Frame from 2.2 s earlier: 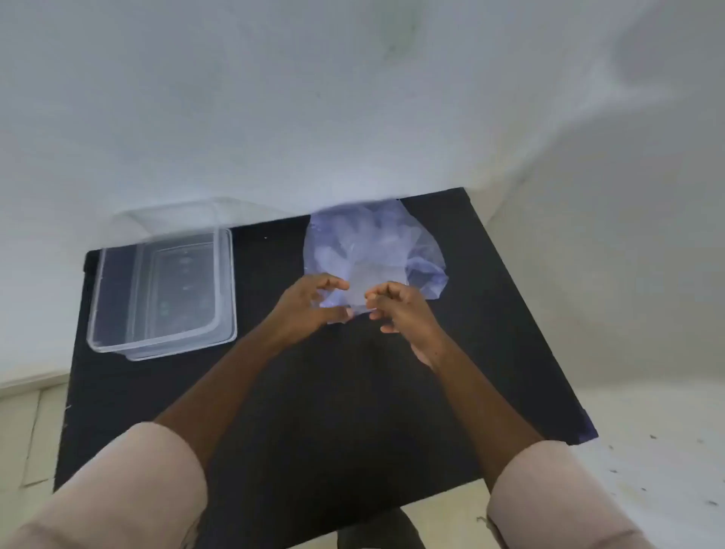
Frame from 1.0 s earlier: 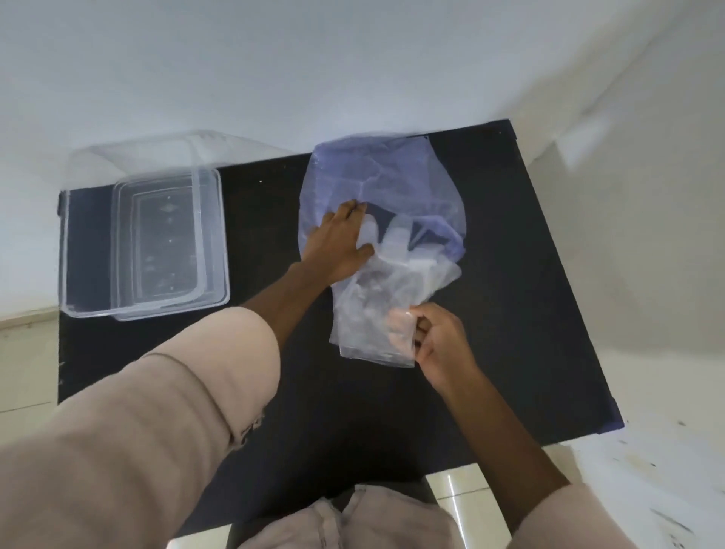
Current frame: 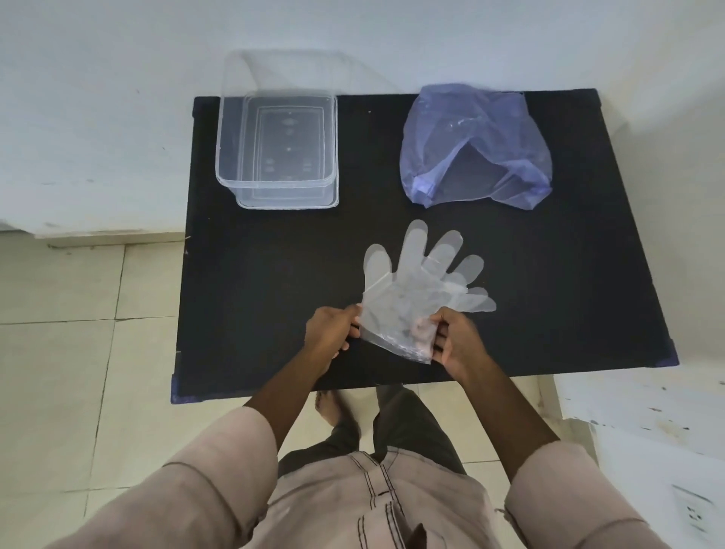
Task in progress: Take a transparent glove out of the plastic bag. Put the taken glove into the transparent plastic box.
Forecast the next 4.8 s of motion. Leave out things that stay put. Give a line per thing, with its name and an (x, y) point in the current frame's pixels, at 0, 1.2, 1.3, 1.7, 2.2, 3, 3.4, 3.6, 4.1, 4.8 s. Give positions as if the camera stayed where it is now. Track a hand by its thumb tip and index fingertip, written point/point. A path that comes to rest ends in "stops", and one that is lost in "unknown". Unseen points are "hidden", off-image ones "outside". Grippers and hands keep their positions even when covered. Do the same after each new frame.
transparent plastic glove: (417, 294) (425, 281) (426, 283) (428, 280) (431, 279) (473, 220) (500, 186) (509, 170) (527, 145) (505, 179)
left hand: (356, 303)/(361, 324) (381, 292)/(382, 301) (380, 288)/(383, 295) (413, 379)/(403, 325) (419, 374)/(403, 323) (418, 373)/(402, 324) (421, 374)/(403, 329) (420, 357)/(410, 310) (496, 168)/(482, 118) (528, 78)/(529, 77)
right hand: (429, 321)/(425, 316) (379, 310)/(403, 298) (391, 309)/(404, 304) (425, 285)/(426, 288) (431, 284)/(435, 286) (498, 193)/(495, 197) (529, 147)/(527, 152) (548, 126)/(548, 133) (560, 107)/(557, 119) (595, 109)/(596, 125)

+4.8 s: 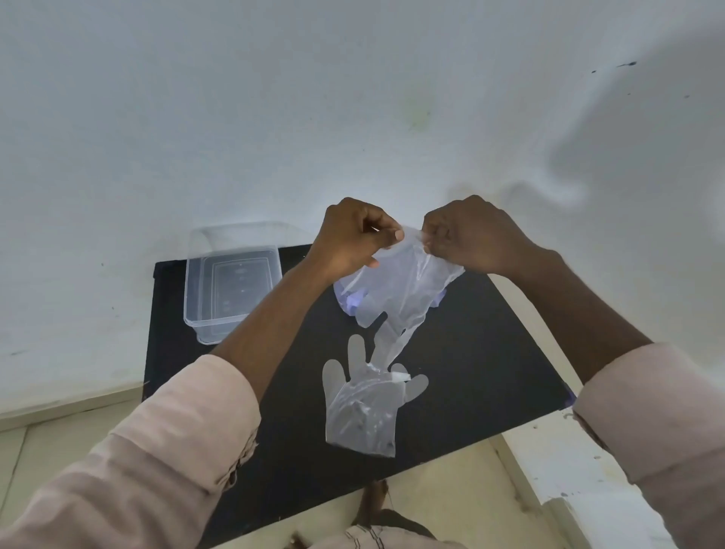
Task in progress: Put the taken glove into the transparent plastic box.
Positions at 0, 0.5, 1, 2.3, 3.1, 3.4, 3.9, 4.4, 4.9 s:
transparent plastic glove: (402, 283) (402, 264) (413, 239) (291, 239) (219, 194) (208, 171) (230, 249) (236, 272) (232, 280)
left hand: (397, 232)/(398, 232) (371, 215)/(370, 220) (370, 194)/(374, 197) (246, 192)/(252, 205) (179, 156)/(185, 155) (170, 151)/(181, 159) (211, 274)/(214, 286) (219, 302)/(217, 307) (221, 308)/(220, 305)
right hand: (432, 243)/(435, 250) (444, 225)/(441, 230) (445, 188)/(443, 194) (303, 187)/(305, 194) (239, 149)/(239, 156) (240, 156)/(238, 161) (258, 274)/(262, 281) (265, 295)/(267, 298) (261, 309)/(267, 304)

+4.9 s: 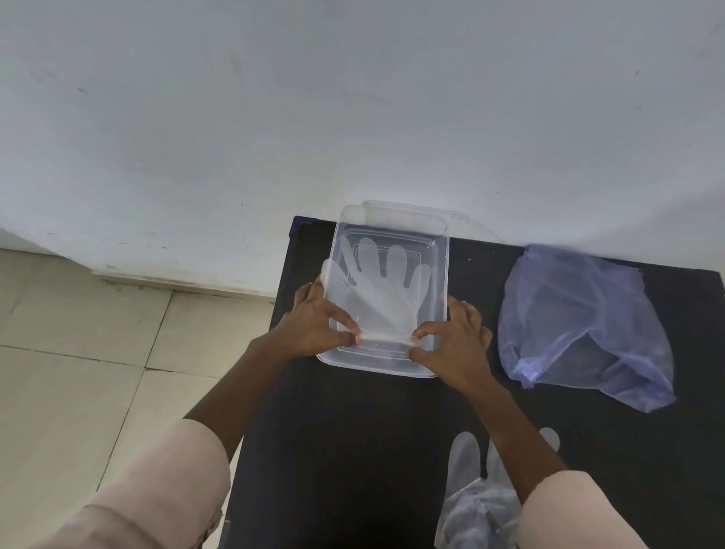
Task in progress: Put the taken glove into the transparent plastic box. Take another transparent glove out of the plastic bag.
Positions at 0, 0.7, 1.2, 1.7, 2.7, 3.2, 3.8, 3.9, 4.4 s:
transparent plastic glove: (379, 294) (384, 307) (390, 334) stops
transparent plastic glove: (485, 507) (485, 507) (485, 507) (485, 507) (501, 500) (523, 526) (511, 511) (516, 499) (588, 524)
left hand: (360, 335)/(359, 328) (355, 338)/(355, 325) (452, 313)/(459, 302) (530, 455)/(540, 448) outside outside (545, 540)/(540, 543) (553, 541)/(542, 541) outside
right hand: (405, 347)/(414, 339) (412, 357)/(416, 337) (485, 328)/(484, 313) (571, 453)/(565, 443) outside outside outside outside outside

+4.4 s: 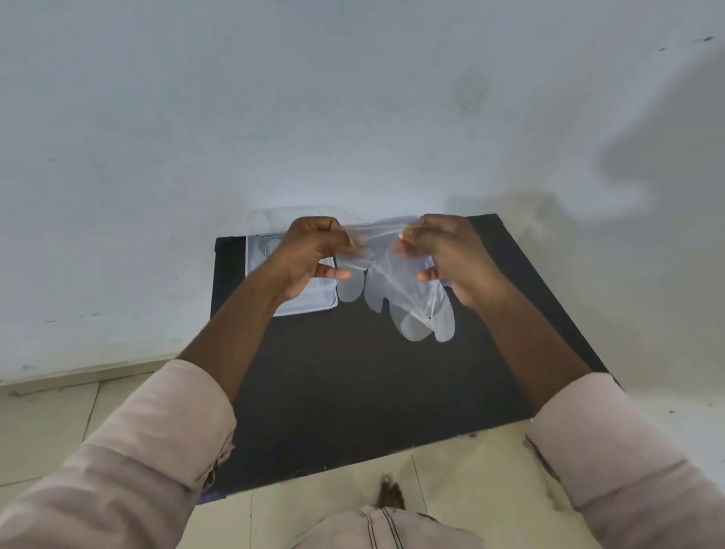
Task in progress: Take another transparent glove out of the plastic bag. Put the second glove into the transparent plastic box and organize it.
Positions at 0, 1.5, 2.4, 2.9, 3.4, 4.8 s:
transparent plastic glove: (397, 275) (412, 218) (402, 256) (406, 252) (404, 250) (311, 231)
left hand: (356, 248)/(350, 242) (395, 168)/(380, 171) (388, 199)/(386, 202) (316, 250)/(330, 234) (381, 194)/(379, 175) (272, 173)/(276, 179)
right hand: (404, 232)/(402, 235) (428, 292)/(428, 293) (427, 197)/(425, 193) (441, 183)/(437, 187) (438, 186)/(434, 192) (322, 163)/(317, 166)

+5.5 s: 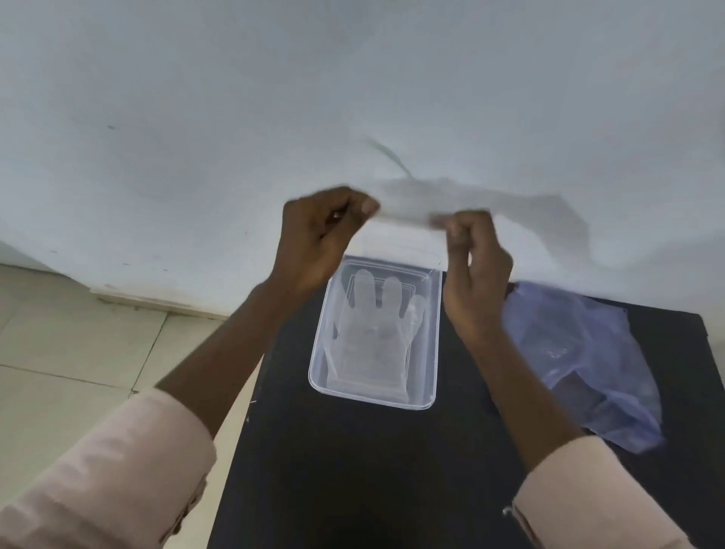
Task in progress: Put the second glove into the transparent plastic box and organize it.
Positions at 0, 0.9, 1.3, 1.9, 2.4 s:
transparent plastic glove: (402, 209) (376, 311) (378, 322) (377, 330) (374, 328)
left hand: (366, 201)/(366, 218) (344, 341)/(341, 344) (349, 357)/(340, 363) (356, 369)/(350, 359) (359, 370)/(356, 358)
right hand: (460, 225)/(447, 232) (397, 338)/(393, 343) (391, 358)/(394, 360) (387, 349)/(381, 339) (387, 316)/(387, 314)

